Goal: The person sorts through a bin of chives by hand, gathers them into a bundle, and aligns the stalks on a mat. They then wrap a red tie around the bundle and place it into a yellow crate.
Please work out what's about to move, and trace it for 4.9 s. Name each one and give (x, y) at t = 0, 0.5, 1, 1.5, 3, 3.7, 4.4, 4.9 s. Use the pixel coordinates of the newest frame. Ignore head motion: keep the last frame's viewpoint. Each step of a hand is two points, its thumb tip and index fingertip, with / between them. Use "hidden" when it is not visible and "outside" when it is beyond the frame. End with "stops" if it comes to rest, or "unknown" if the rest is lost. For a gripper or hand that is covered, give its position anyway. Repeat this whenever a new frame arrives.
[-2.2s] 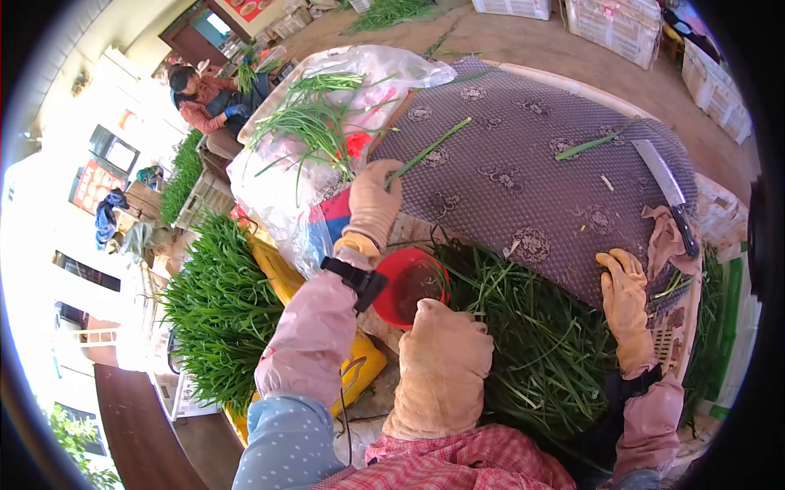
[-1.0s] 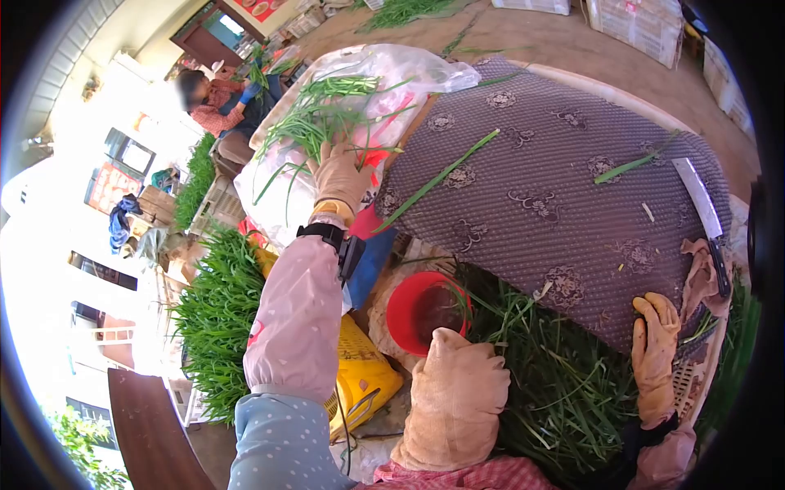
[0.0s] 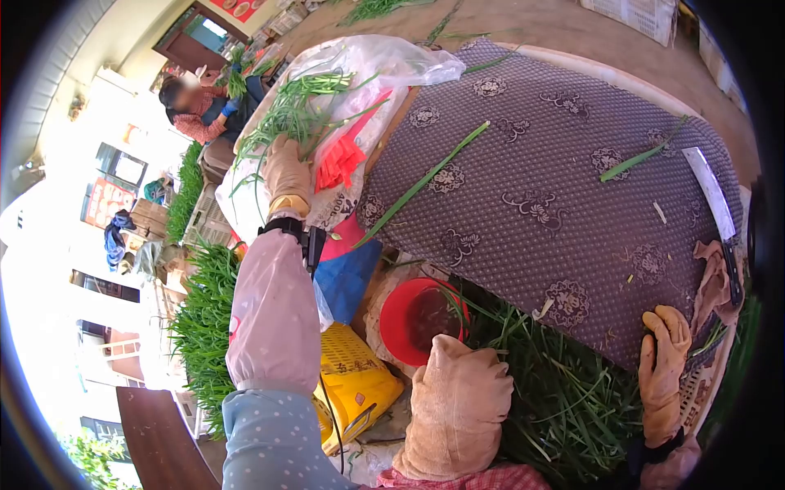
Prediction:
bunch of red ties: (340, 160) (352, 158) (367, 143) (417, 166) (429, 177) stops
single red tie: hidden hidden hidden hidden hidden (432, 227) (608, 231) (627, 227)
left hand: (306, 163)/(298, 151) (346, 181)/(352, 143) (359, 144)/(363, 133) (475, 207)/(468, 178) (420, 256)/(440, 228) (450, 254)/(448, 232) (624, 349)/(643, 339) (611, 362)/(626, 319)

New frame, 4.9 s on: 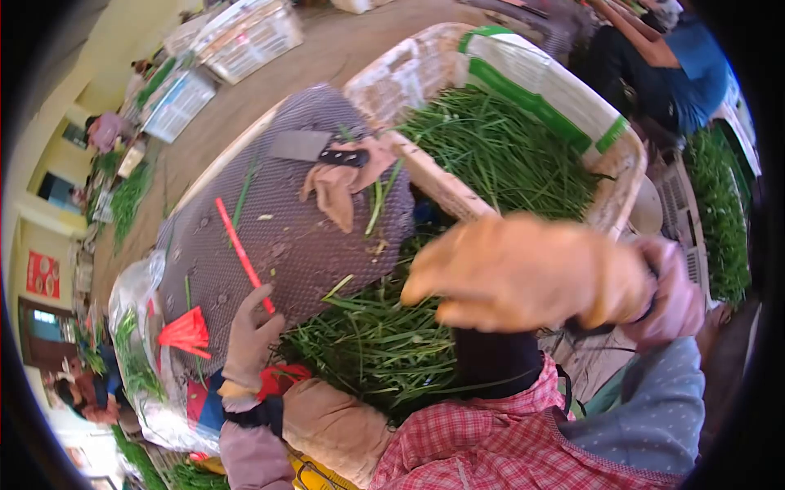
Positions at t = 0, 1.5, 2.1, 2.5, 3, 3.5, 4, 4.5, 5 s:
small bunch of budding chive stalks: hidden hidden hidden hidden hidden (496, 83) (486, 121) (484, 108) (464, 127)
left hand: (279, 324)/(272, 297) (495, 203)/(494, 186) (453, 78)/(445, 73) (537, 133)/(525, 136) (515, 125)/(502, 134) (502, 114)/(492, 128) (492, 113)/(500, 118) (493, 110)/(501, 114) (434, 99)/(434, 106)
right hand: (452, 314)/(425, 289) (533, 234)/(560, 194) (543, 227)/(557, 195) (545, 231)/(554, 212) (488, 121)/(484, 114) (500, 88)/(498, 90) (512, 144)/(506, 139) (530, 152)/(523, 152) (461, 162)/(456, 158)

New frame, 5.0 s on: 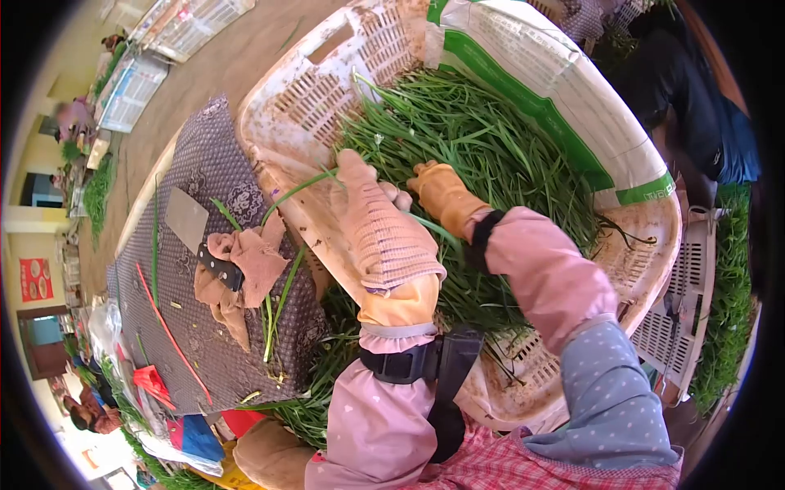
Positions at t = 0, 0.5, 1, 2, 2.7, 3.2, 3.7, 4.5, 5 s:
small bunch of budding chive stalks: (399, 208) (420, 162) (435, 179) (471, 171) (418, 164) (369, 186) (424, 189) (456, 179) (393, 178)
left hand: (344, 157)/(349, 163) (434, 163)/(423, 160) (460, 165)/(455, 165) (482, 166)/(484, 168) (428, 152)/(457, 170) (374, 166)/(382, 168) (440, 175)/(447, 182) (469, 167)/(482, 171) (408, 156)/(412, 155)
right hand: (421, 191)/(414, 184) (437, 168)/(429, 156) (461, 181)/(459, 154) (485, 229)/(481, 222) (499, 218)/(488, 217) (423, 180)/(425, 173) (458, 206)/(451, 199) (494, 230)/(490, 228) (397, 197)/(397, 183)

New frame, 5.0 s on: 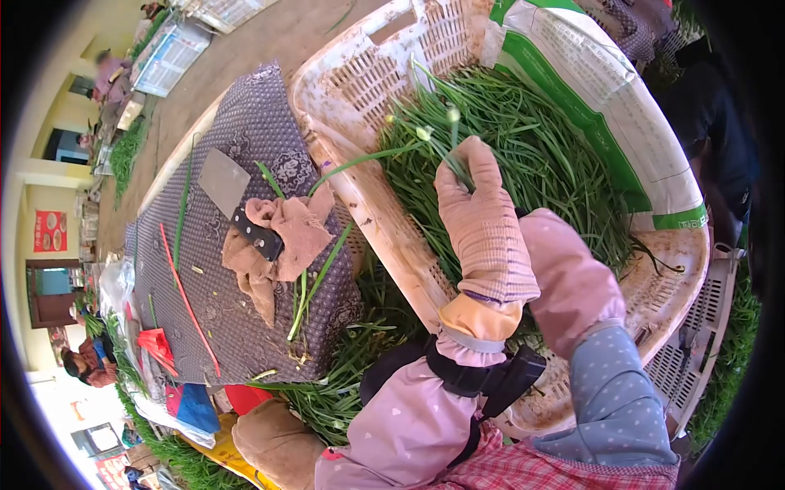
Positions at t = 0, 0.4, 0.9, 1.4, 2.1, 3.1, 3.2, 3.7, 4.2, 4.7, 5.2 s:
small bunch of budding chive stalks: (457, 165) (475, 173) (512, 185) (507, 170) (362, 166) (432, 176) (435, 176) (384, 147) (369, 161) (412, 168) (444, 197)
left hand: (478, 145)/(478, 145) (493, 154)/(468, 148) (532, 178)/(525, 184) (525, 161)/(529, 171) (360, 130)/(363, 136) (456, 167)/(462, 183) (459, 169)/(464, 186) (412, 140)/(423, 157) (367, 125)/(388, 135) (453, 163)/(434, 157) (476, 203)/(464, 215)
right hand: (444, 190)/(444, 176) (491, 177)/(476, 171) (515, 268)/(505, 259) (517, 279)/(510, 268) (485, 204)/(469, 191) (523, 233)/(516, 218) (526, 232)/(519, 218) (518, 229)/(505, 221) (420, 158)/(427, 153) (439, 201)/(440, 188) (463, 223)/(451, 218)

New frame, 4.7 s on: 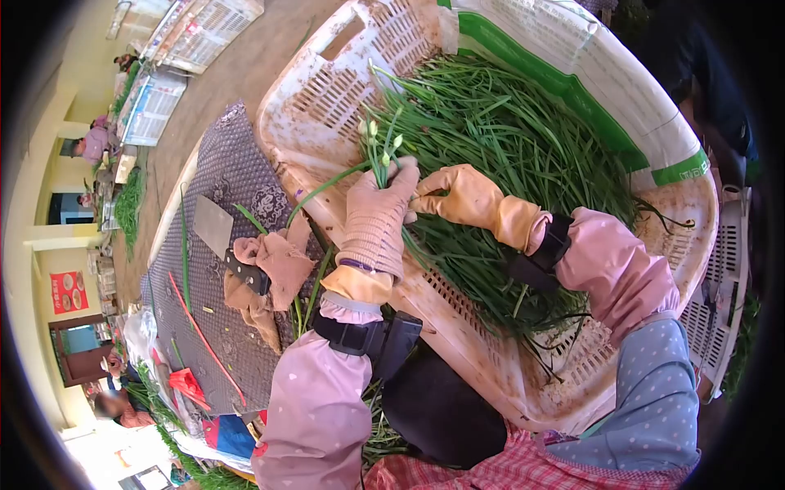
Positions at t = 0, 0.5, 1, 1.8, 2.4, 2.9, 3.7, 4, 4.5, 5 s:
small bunch of budding chive stalks: (383, 178) (394, 208) (481, 266) (500, 284) (290, 267) (219, 394) (251, 425) (261, 443) (234, 442) (155, 419)
left hand: (418, 165)/(403, 162) (443, 204)/(436, 217) (489, 277)/(471, 262) (472, 308)/(466, 293) (133, 396)/(186, 385) outside outside/(233, 480) outside outside (164, 433)/(151, 430)
right hand: (417, 205)/(418, 191) (453, 219)/(442, 216) (471, 244)/(471, 238) (464, 241)/(462, 229) (499, 218)/(477, 178) outside outside outside outside outside/(297, 485)

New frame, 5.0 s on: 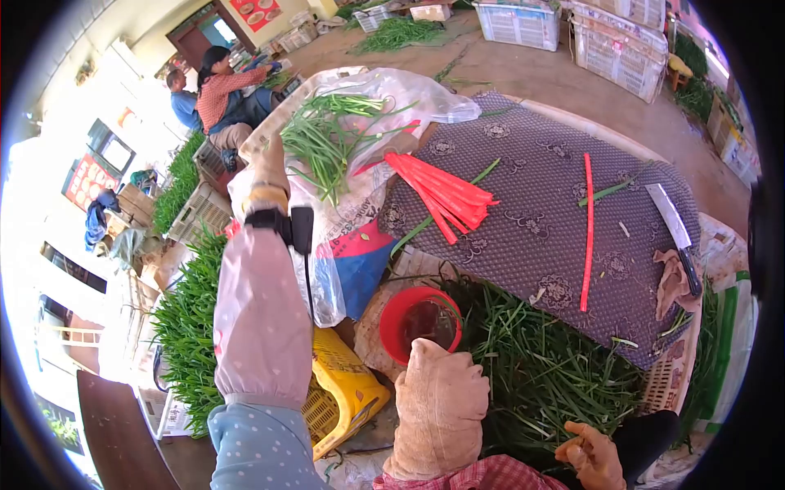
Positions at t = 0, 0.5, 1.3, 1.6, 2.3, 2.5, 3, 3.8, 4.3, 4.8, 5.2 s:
large bundle of chives: hidden hidden hidden hidden hidden (685, 386) (697, 391) (710, 371) hidden (649, 348) (638, 358)
left hand: (286, 159)/(279, 135) (535, 322)/(541, 293) unknown

